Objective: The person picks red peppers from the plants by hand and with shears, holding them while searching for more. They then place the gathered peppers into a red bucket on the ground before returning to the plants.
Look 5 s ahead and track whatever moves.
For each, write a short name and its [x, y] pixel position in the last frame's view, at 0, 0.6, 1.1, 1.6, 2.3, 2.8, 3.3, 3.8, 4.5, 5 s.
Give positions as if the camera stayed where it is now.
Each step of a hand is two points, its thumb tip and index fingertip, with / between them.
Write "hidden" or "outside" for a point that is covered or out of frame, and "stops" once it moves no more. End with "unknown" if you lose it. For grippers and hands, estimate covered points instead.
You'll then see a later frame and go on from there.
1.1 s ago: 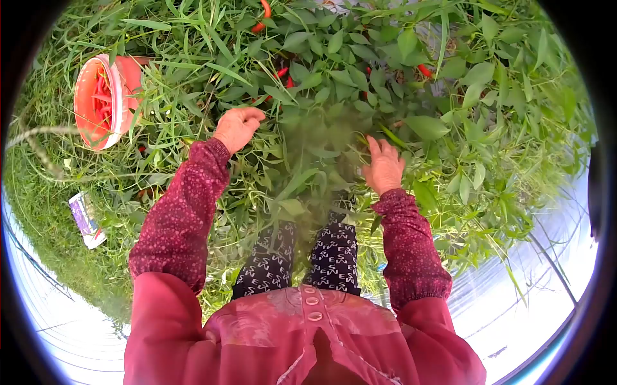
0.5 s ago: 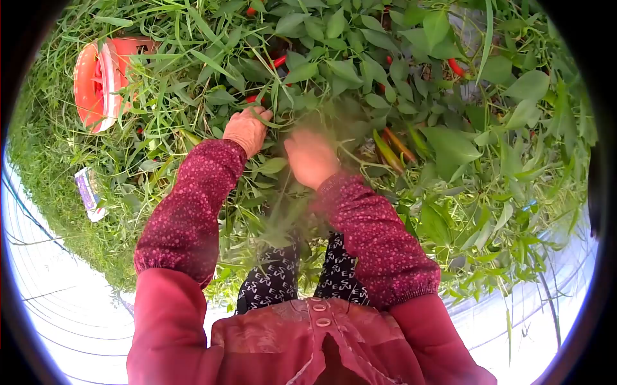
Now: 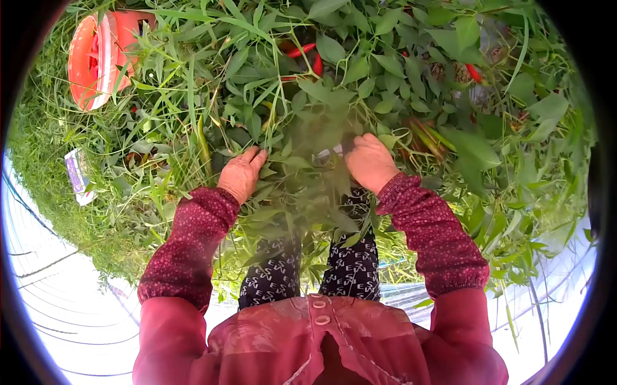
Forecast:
long red pepper: [287, 79] [287, 79] [287, 79] [287, 79] [287, 79] [287, 79] [287, 79] [287, 79] [215, 123] hidden
left hand: [250, 172]/[264, 151] [169, 204]/[177, 187] [165, 164]/[172, 151] [235, 125]/[239, 106] [279, 190]/[271, 167] [261, 117]/[257, 114] [257, 94]/[256, 84] [251, 90]/[248, 76] [216, 89]/[222, 83] [233, 167]/[233, 162]
right hand: [358, 163]/[356, 166] [352, 155]/[351, 155] [322, 152]/[320, 150] [259, 118]/[266, 109] [298, 124]/[290, 134] [289, 126]/[283, 135] [290, 124]/[284, 134] [287, 123]/[280, 129] [278, 117]/[271, 121] [298, 122]/[290, 135]

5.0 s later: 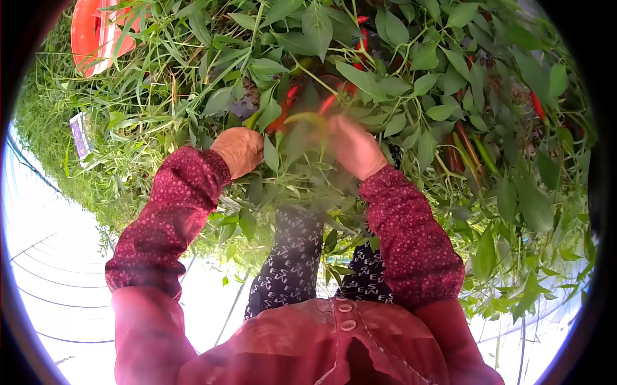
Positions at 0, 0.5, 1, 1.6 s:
small red pepper: [291, 95] [291, 95] [248, 96] [208, 100]
left hand: [257, 153]/[257, 147] [268, 122]/[267, 115] [287, 127]/[285, 125] [219, 108]/[219, 109]
right hand: [346, 114]/[334, 129] [344, 115]/[332, 130] [342, 114]/[322, 121] [325, 111]/[311, 107]

